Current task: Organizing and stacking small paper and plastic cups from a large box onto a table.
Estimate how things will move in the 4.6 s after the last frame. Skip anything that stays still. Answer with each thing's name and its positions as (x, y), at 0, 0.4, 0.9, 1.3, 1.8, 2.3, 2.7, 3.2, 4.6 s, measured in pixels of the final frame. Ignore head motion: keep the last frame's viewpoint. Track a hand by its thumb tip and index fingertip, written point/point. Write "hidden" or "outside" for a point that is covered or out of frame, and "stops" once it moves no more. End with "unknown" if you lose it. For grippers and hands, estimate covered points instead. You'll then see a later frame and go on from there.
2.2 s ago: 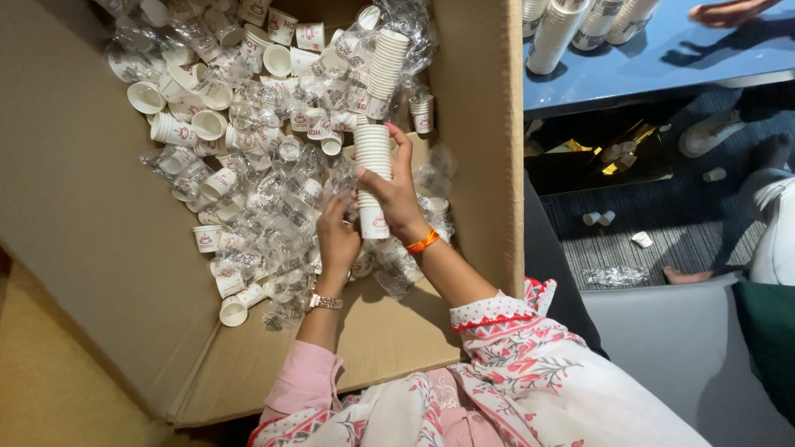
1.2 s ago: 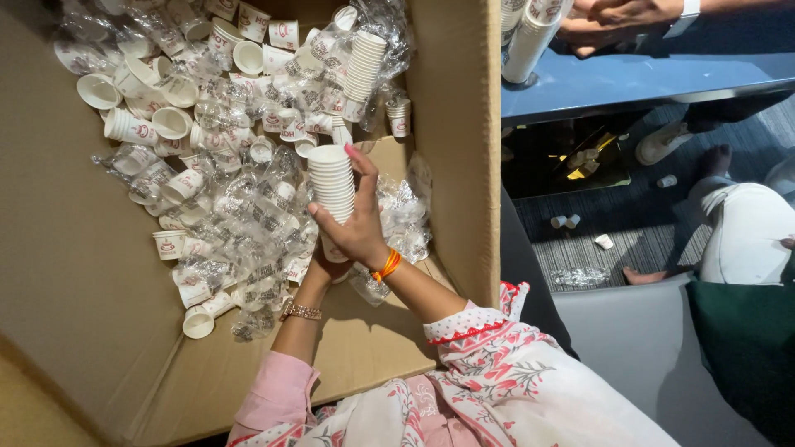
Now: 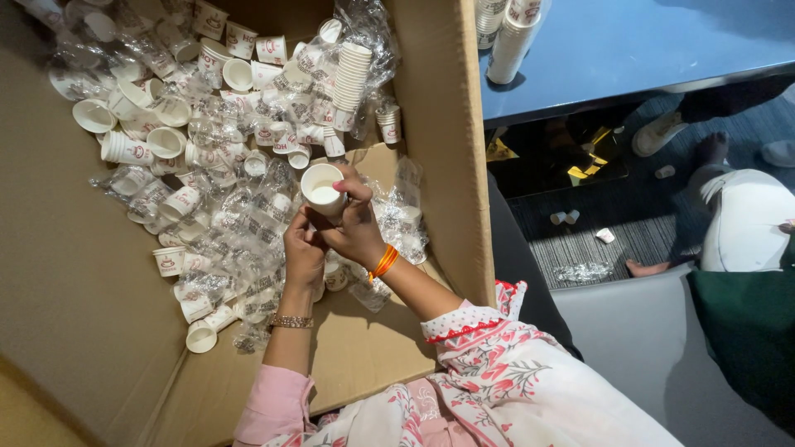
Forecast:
tall stack of white paper cups: (324, 195) (308, 202) (297, 221) (306, 210) (300, 217) (302, 224) (317, 218) (307, 227) (532, 57)
left hand: (334, 228)/(327, 203) (322, 237)/(304, 193) (317, 222)/(302, 201) (316, 231)/(288, 191) (320, 236)/(307, 195) (293, 224)/(287, 211) (320, 225)/(290, 191) (319, 226)/(311, 210) (311, 221)/(318, 216)
right hand: (307, 215)/(337, 184) (308, 222)/(322, 194) (303, 230)/(305, 209) (316, 231)/(315, 201) (322, 238)/(318, 223) (319, 231)/(300, 206) (327, 205)/(327, 191) (324, 221)/(310, 205) (502, 73)/(538, 58)

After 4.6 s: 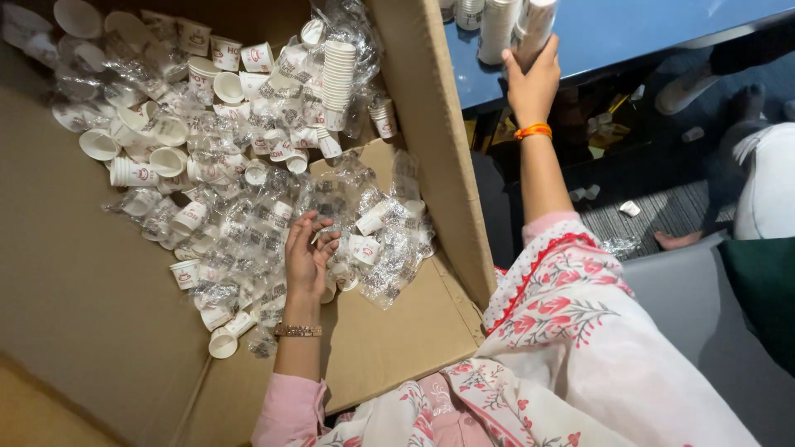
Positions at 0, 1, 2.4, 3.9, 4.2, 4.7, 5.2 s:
tall stack of white paper cups: (535, 30) (488, 79) stops
short stack of white paper cups: (364, 250) hidden (283, 218) (284, 235) (277, 244) (302, 218) (335, 242)
white paper cup with red print: hidden hidden hidden (322, 164) (295, 212) (306, 206) (336, 238)
left hand: (307, 221)/(314, 215) (324, 224)/(326, 218) (313, 227)/(281, 203) (308, 233)/(285, 219) (307, 234)/(251, 208) (326, 241)/(282, 197) (329, 255)/(330, 243)
right hand: (502, 50)/(542, 31) (348, 222)/(346, 214) (307, 217)/(304, 205) (306, 183)/(322, 176) (291, 229)/(302, 219) (302, 229)/(303, 193) (347, 252)/(331, 223)

